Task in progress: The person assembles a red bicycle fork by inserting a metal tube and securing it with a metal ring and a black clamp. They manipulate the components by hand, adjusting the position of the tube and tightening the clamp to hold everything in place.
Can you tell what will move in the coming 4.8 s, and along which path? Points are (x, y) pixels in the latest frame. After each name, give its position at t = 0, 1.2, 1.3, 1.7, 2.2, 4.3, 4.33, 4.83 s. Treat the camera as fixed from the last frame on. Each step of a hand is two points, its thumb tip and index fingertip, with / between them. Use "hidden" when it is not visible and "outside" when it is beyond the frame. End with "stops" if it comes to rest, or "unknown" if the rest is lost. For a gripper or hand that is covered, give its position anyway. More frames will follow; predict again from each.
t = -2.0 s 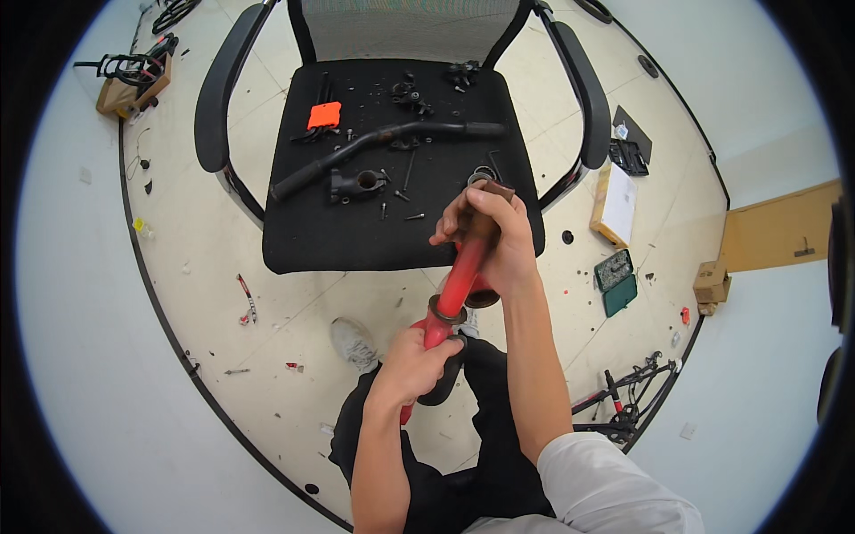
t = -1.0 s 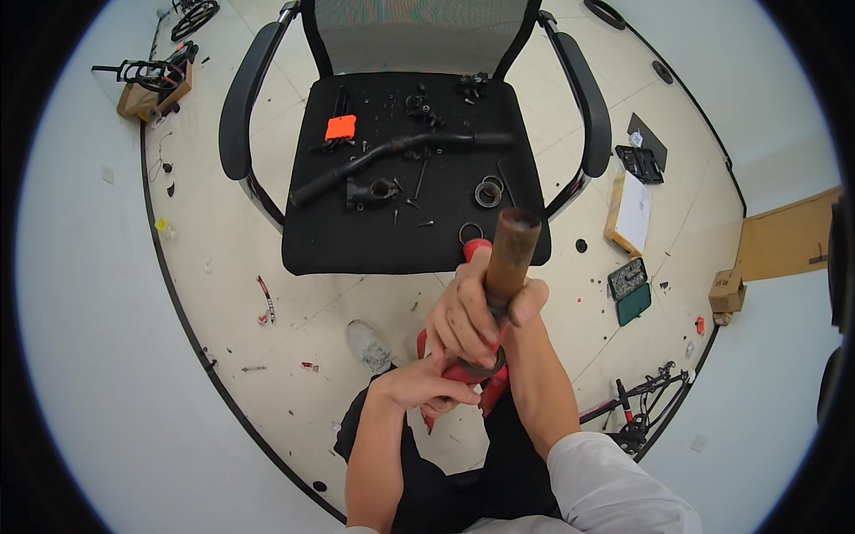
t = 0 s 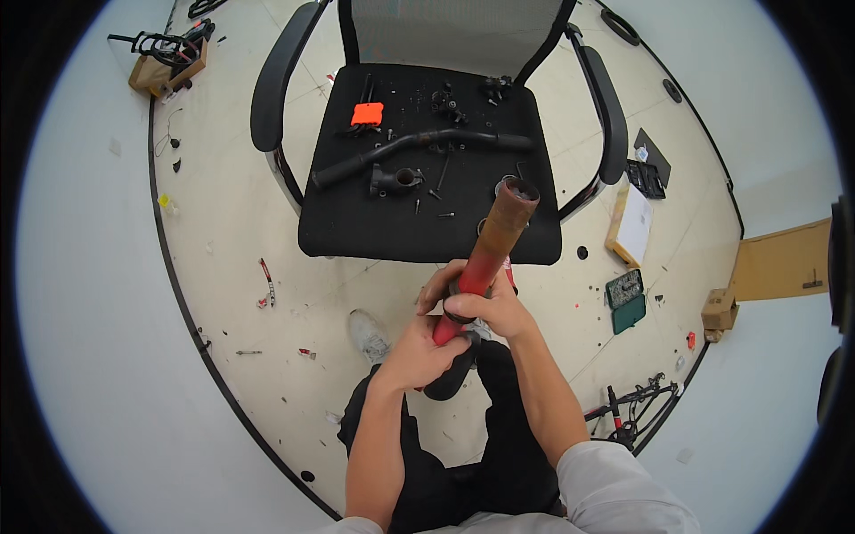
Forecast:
red bicycle fork with rusty steerer tube: (465, 291) (456, 275) (452, 274) (451, 277) (438, 265) (466, 290) (468, 293) (468, 298)
dark metal headset ring: (456, 306) (450, 287) (445, 284) (438, 284) (428, 275) (449, 299) (452, 301) hidden
left hand: (463, 341)/(457, 335) (457, 322)/(456, 328) (454, 321)/(454, 326) (458, 312)/(455, 324) (444, 300)/(448, 314) (428, 290)/(450, 328) (432, 292)/(451, 330) (429, 312)/(434, 336)
right hand: (449, 306)/(434, 293) (462, 286)/(445, 258) (460, 291)/(453, 258) (443, 294)/(442, 260) (433, 289)/(432, 257) (458, 312)/(444, 275) (460, 313)/(445, 276) (430, 310)/(422, 308)

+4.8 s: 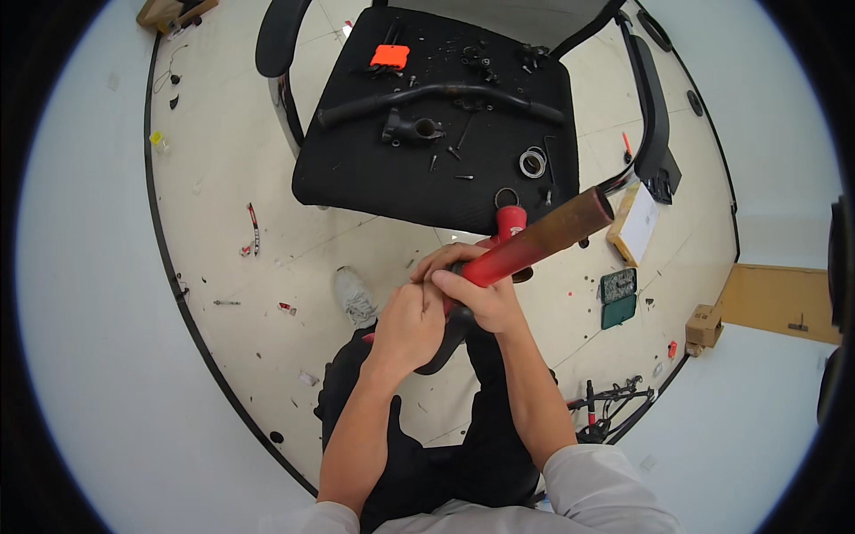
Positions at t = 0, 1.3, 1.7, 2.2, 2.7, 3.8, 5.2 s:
red bicycle fork with rusty steerer tube: (478, 274) (417, 208) (437, 216) (449, 220) (453, 215) (443, 222) (452, 213)
dark metal headset ring: hidden (405, 214) (423, 221) (438, 224) (431, 223) (427, 229) (431, 223)
metal ball bearing ring: (532, 163) (536, 162) (562, 158) (481, 205) (440, 221) (439, 226) (436, 220)
left hand: (432, 283)/(433, 310) (402, 215)/(394, 262) (423, 225)/(396, 264) (437, 230)/(418, 263) (421, 229)/(418, 265) (407, 224)/(427, 266) (412, 233)/(428, 259)
right hand: (437, 282)/(428, 279) (531, 170)/(535, 149) (558, 176)/(560, 144) (490, 223)/(492, 173) (452, 242)/(460, 190) (440, 252)/(448, 209) (459, 237)/(456, 193)

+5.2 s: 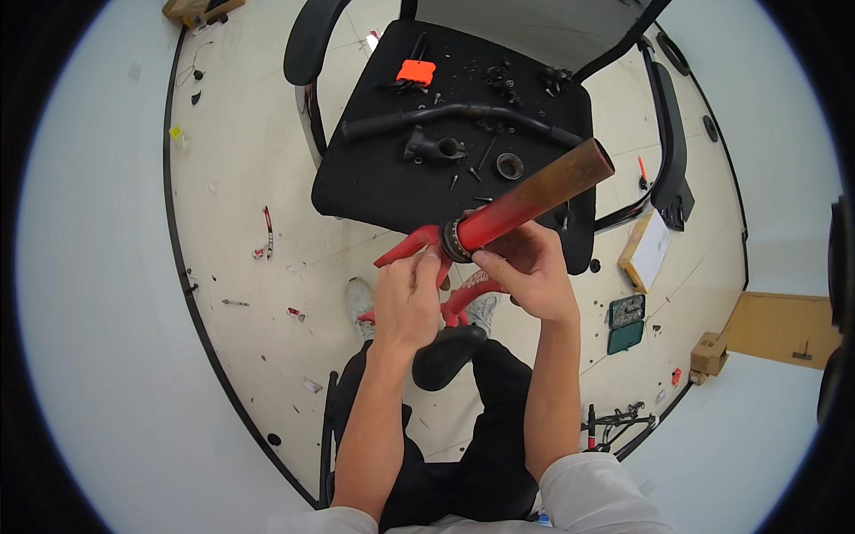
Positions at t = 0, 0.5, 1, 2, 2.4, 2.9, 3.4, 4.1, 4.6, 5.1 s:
red bicycle fork with rusty steerer tube: (470, 234) (469, 234) (470, 233) (463, 254) (425, 230) (444, 235) (444, 236) (433, 234) (445, 244) (446, 243)
dark metal headset ring: (449, 242) (447, 245) (448, 243) (438, 249) (412, 241) (426, 240) (429, 242) (418, 240) (429, 247) (431, 250)
metal ball bearing ring: (456, 240) (452, 243) (455, 241) (448, 256) (417, 238) (432, 238) (433, 240) (422, 239) (433, 247) (436, 248)
thin metal bearing ring: (525, 223) (525, 223) (525, 223) (525, 223) (525, 223) (525, 223) (525, 223) (535, 208) (564, 200) (568, 198)
black headset cup: (509, 166) (509, 166) (509, 166) (509, 166) (509, 166) (509, 168) (566, 194) (566, 180) stops
left hand: (430, 251)/(443, 277) (430, 252)/(442, 280) (431, 253)/(450, 273) (437, 260)/(459, 279) (394, 236)/(415, 269) (426, 237)/(408, 272) (423, 237)/(403, 279) (411, 234)/(393, 282) (425, 244)/(402, 283) (425, 245)/(408, 283)
right hand: (476, 258)/(477, 215) (464, 257)/(474, 225) (470, 266)/(481, 224) (482, 255)/(474, 229) (520, 214)/(512, 207) (498, 177)/(505, 150) (550, 201)/(569, 184) (547, 203)/(552, 202) (566, 194)/(559, 191) (564, 194)/(553, 189)

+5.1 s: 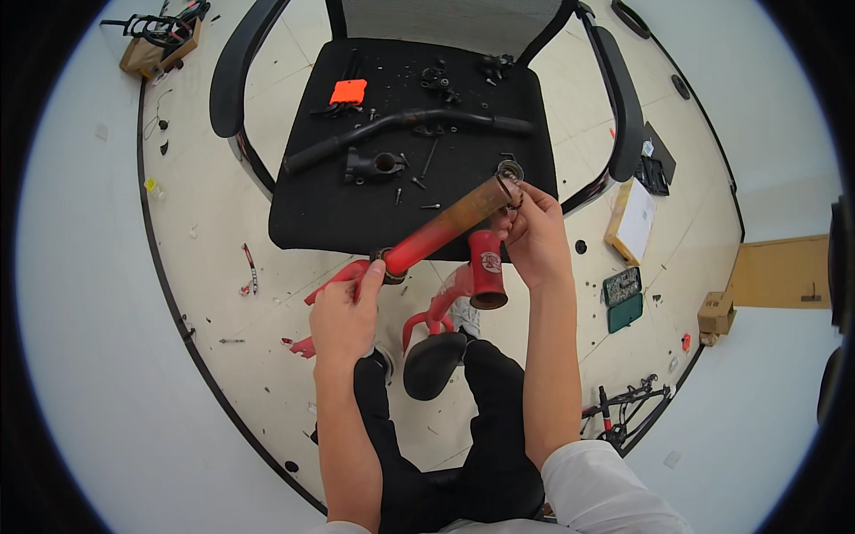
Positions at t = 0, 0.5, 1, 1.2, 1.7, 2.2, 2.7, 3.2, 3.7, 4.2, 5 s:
red bicycle fork with rusty steerer tube: (399, 258) (400, 259) (414, 247) (416, 244) (416, 247) (405, 245) (408, 248) (420, 248) (431, 258) (441, 267) (439, 236)
dark metal headset ring: (386, 267) (386, 268) (395, 259) (394, 259) (396, 259) (394, 259) (392, 258) (403, 257) (412, 265) (422, 277) (410, 254)
metal ball bearing ring: (390, 264) (390, 265) (398, 258) (398, 257) (400, 258) (398, 257) (396, 256) (406, 256) (415, 264) (425, 275) hidden
thin metal bearing ring: (510, 191) (469, 208) (401, 254) (399, 255) (399, 256) (388, 250) (400, 254) (410, 253) (419, 262) (429, 272) hidden
black headset cup: (509, 170) (509, 170) (509, 170) (509, 170) (509, 170) (509, 170) (518, 168) (545, 177) (535, 201) (497, 231) (414, 248)
left hand: (377, 265)/(370, 302) (377, 265)/(372, 302) (379, 258)/(385, 296) (378, 255)/(389, 294) (383, 256)/(385, 298) (386, 254)/(386, 295) (390, 258)/(373, 306) (404, 256)/(383, 302) (418, 266)/(392, 310) (409, 265)/(401, 312) (400, 257)/(394, 298)
right hand: (509, 187)/(497, 184) (512, 181)/(493, 184) (420, 271)/(422, 230) (414, 275)/(415, 233) (407, 279)/(412, 237) (401, 284)/(400, 237) (507, 175)/(517, 154) (559, 183)/(557, 166) (545, 215)/(532, 181) (509, 250)/(499, 203) (422, 266)/(432, 237)

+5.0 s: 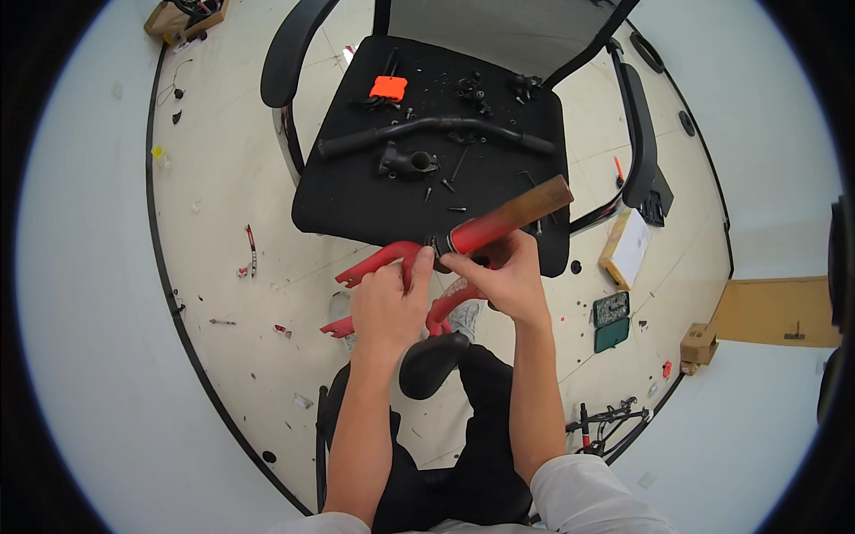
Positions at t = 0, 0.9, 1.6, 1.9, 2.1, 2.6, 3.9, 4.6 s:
red bicycle fork with rusty steerer tube: (465, 238) (461, 234) (471, 234) (472, 235) (470, 234) (495, 265) (486, 253) (480, 245)
dark metal headset ring: (436, 251) (433, 252) (437, 244) (438, 242) (436, 241) (454, 263) hidden (449, 257)
black headset cup: (446, 244) (445, 244) (451, 242) (453, 241) (451, 238) (472, 263) (462, 253) (448, 257)
left hand: (428, 252)/(413, 293) (417, 250)/(422, 293) (432, 254)/(413, 284) (442, 261)/(414, 289) (437, 262)/(412, 288) (438, 269)/(437, 294) (430, 264)/(434, 284) (442, 278)/(424, 295)
right hand: (450, 263)/(460, 237) (468, 248)/(467, 212) (462, 249)/(473, 224) (464, 258)/(472, 229) (458, 259)/(470, 231) (452, 282)/(441, 235) (448, 261)/(435, 233) (473, 247)/(451, 221)

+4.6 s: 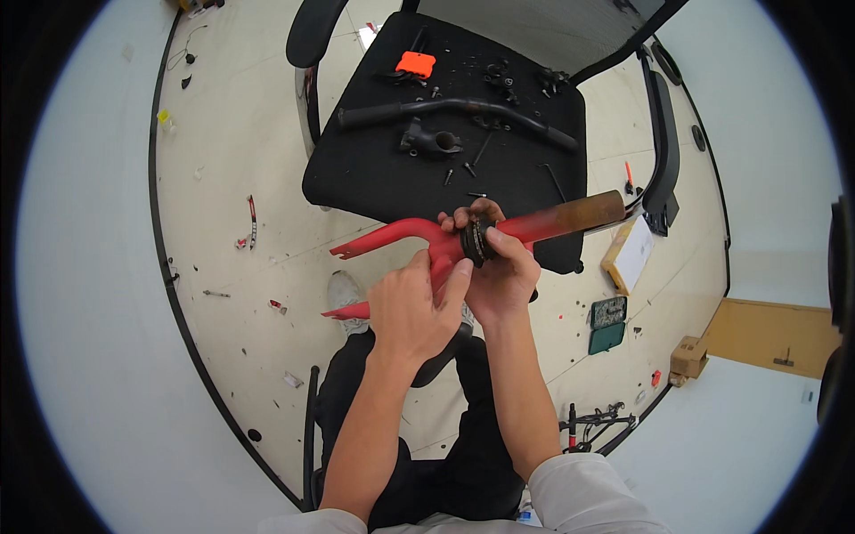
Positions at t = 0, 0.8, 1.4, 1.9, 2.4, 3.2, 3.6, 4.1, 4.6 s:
red bicycle fork with rusty steerer tube: (501, 234) (500, 237) (470, 222) (445, 210) (406, 199) (414, 236) (448, 345) (560, 372) (546, 381)
dark metal headset ring: (468, 243) (450, 240) (439, 238) (422, 228) (390, 221) (412, 264) (448, 374) (552, 391) (543, 398)
metal ball bearing ring: hidden hidden (443, 236) (425, 226) (393, 218) (414, 259) (447, 370) (554, 387) (544, 394)
thin metal bearing ring: hidden hidden (447, 234) (428, 222) (395, 214) (413, 255) (448, 366) (555, 383) (545, 391)
black headset cup: (480, 242) (478, 242) (455, 230) (433, 218) (398, 210) (415, 248) (448, 360) (556, 379) (546, 388)
left hand: (459, 264)/(438, 280) (456, 269)/(452, 281) (421, 252)/(431, 265) (402, 241)/(407, 264) (378, 230)/(388, 255) (406, 293)/(402, 308) (436, 413)/(445, 415) (501, 338)/(477, 332) (500, 240)/(469, 250)
right hand: (498, 234)/(476, 206) (462, 234)/(455, 223) (541, 219)/(549, 188) (549, 216)/(559, 212) (542, 234)/(543, 227) (523, 253)/(526, 236) (468, 425)/(467, 393) (543, 428)/(544, 411) (549, 430)/(536, 421)

